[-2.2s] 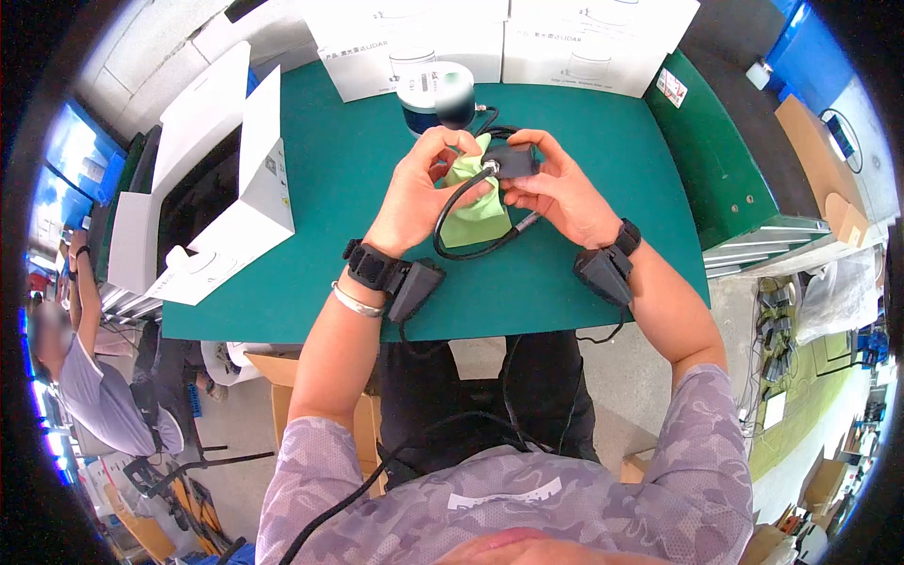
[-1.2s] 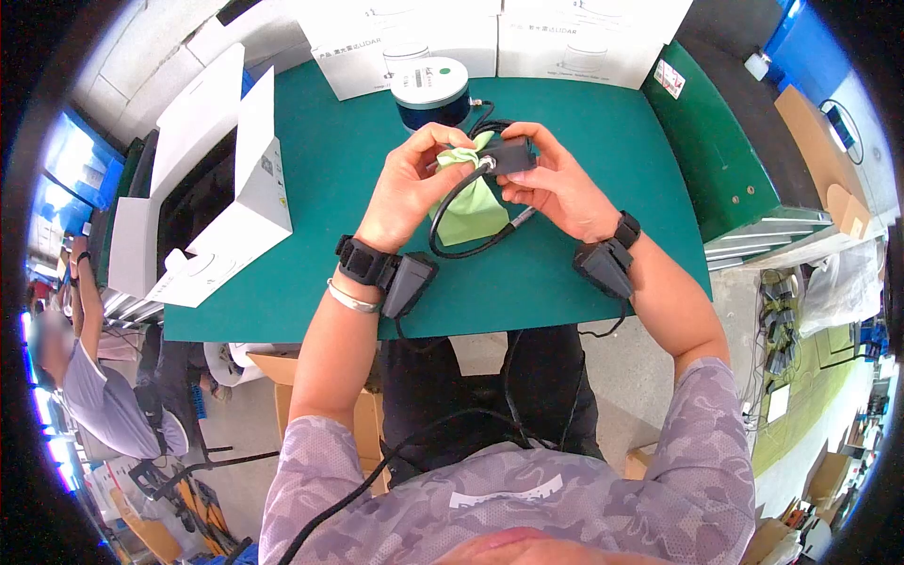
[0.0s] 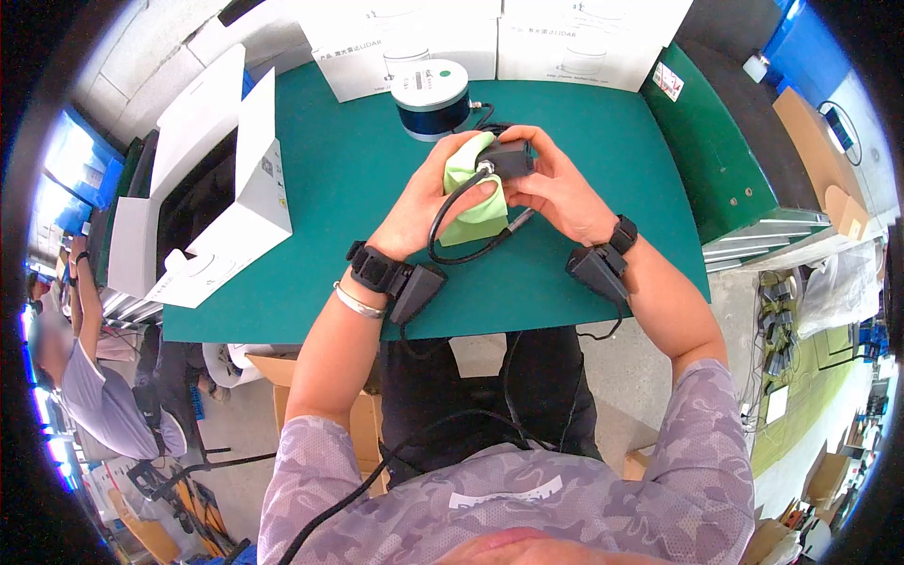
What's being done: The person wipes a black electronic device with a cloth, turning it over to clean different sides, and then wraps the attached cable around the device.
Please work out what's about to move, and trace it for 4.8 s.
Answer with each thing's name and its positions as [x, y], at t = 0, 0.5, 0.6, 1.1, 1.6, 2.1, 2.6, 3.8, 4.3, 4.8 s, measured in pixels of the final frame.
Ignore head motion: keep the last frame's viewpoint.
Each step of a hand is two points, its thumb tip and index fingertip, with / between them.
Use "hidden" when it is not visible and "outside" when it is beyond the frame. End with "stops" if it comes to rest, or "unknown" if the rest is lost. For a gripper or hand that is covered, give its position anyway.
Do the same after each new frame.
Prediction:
black electronic box with cable: [506, 160] [506, 159] [506, 159] [513, 170] [516, 169] [511, 163] [517, 161] [528, 136] [502, 144] [508, 149]
left hand: [498, 186]/[487, 136] [499, 185]/[488, 141] [497, 185]/[488, 141] [499, 195]/[494, 143] [503, 192]/[493, 145] [495, 181]/[481, 141] [486, 166]/[465, 139] [472, 159]/[465, 159] [492, 175]/[498, 169] [481, 166]/[482, 152]
right hand: [510, 176]/[504, 138] [508, 180]/[496, 141] [509, 180]/[496, 141] [505, 193]/[494, 137] [503, 191]/[500, 144] [500, 185]/[510, 158] [496, 184]/[505, 161] [527, 136]/[531, 126] [510, 159]/[510, 139] [503, 171]/[503, 141]

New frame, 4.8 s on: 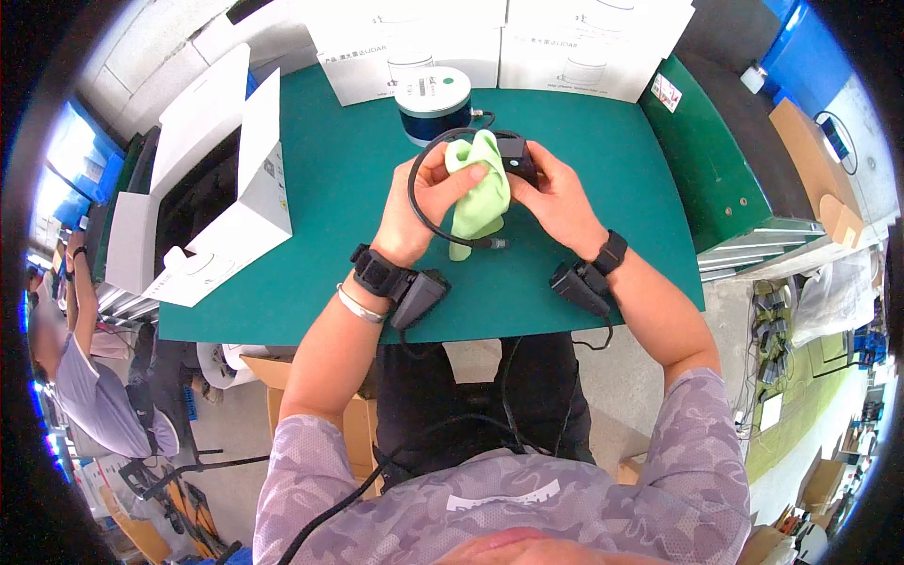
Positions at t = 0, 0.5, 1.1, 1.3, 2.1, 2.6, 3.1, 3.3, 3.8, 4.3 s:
left hand: [484, 173]/[484, 159] [484, 173]/[475, 150] [481, 171]/[474, 151] [477, 168]/[467, 155] [475, 170]/[457, 162] stops

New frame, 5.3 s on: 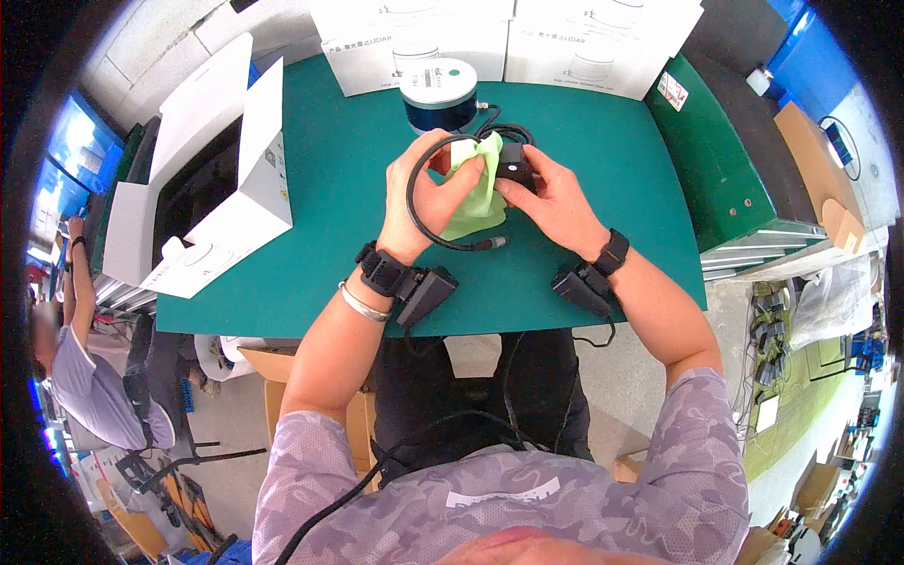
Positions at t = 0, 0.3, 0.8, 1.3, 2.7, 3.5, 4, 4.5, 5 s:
black electronic box with cable: [507, 162] [507, 163] [513, 166] [520, 164] [516, 159] [518, 157] [517, 178] [513, 179] [510, 177]
light green cloth: [475, 188] [475, 189] [479, 191] [482, 189] [460, 178] [461, 183] [454, 192] stops
left hand: [478, 163]/[463, 154] [478, 164]/[462, 156] [485, 170]/[466, 161] [489, 169]/[471, 155] [459, 143]/[466, 145] [466, 145]/[474, 142] [475, 155]/[476, 142] [479, 156]/[462, 137] [467, 150]/[436, 124]
right hand: [499, 185]/[502, 161] [499, 185]/[504, 159] [499, 189]/[505, 164] [500, 188]/[505, 161] [525, 155]/[512, 147] [525, 152]/[512, 144] [558, 127]/[495, 151] [542, 139]/[494, 152] [541, 137]/[491, 149]

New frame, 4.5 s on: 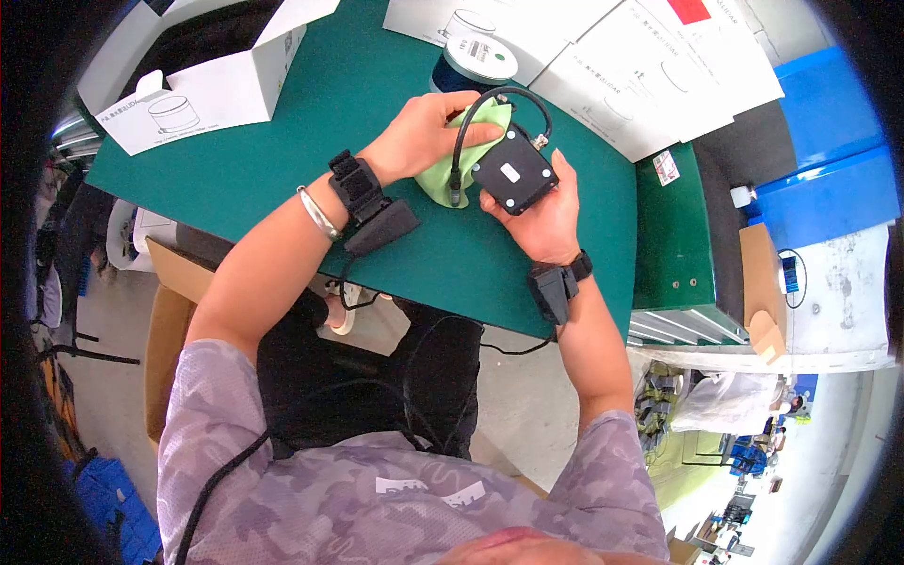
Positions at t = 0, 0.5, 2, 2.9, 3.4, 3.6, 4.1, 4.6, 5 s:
light green cloth: [459, 155] [457, 154] [443, 145] [451, 156] [457, 154] stops
left hand: [497, 136]/[486, 113] [490, 125]/[476, 89] [482, 103]/[483, 106] [496, 121]/[489, 122] [497, 129]/[493, 125] [499, 135]/[495, 131] [501, 129]/[491, 129] [504, 145]/[498, 135] [504, 146]/[498, 134]

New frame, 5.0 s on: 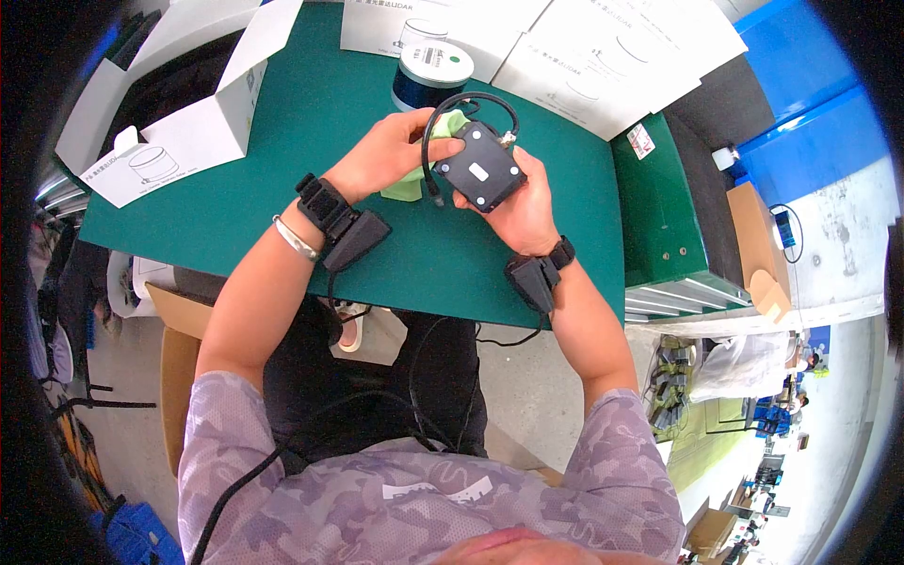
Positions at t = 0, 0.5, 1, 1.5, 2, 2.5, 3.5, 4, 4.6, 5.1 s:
light green cloth: [422, 161] [422, 159] [427, 151] [427, 149] [428, 148] [428, 143] [430, 142] [430, 140] [433, 134] [425, 156]
left hand: [464, 146]/[459, 135] [461, 147]/[453, 136] [460, 147]/[443, 139] [462, 147]/[440, 142] [463, 148]/[439, 144] [462, 150]/[436, 142] [462, 154]/[437, 144] [462, 155]/[442, 141] [461, 142]/[449, 125] [447, 120]/[443, 128]
right hand: [521, 144]/[470, 134] [517, 144]/[465, 136] [513, 146]/[463, 139] [513, 145]/[464, 145] [510, 146]/[462, 146] stops

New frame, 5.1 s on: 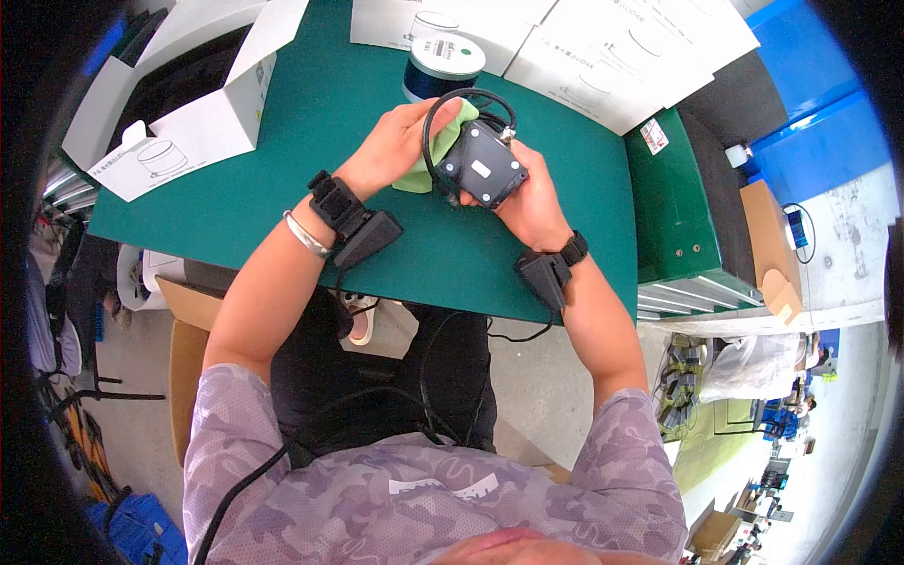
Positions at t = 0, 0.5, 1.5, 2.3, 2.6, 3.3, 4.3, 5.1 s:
light green cloth: [436, 148] [432, 155] [436, 151] [439, 153] [438, 151] [437, 155] [416, 134] [441, 135]
left hand: [459, 112]/[455, 120] [468, 134]/[456, 127] [470, 131]/[461, 125] [472, 133]/[459, 124] [468, 130]/[457, 127] [466, 133]/[455, 126] [441, 88]/[446, 92] [472, 123]/[467, 120]

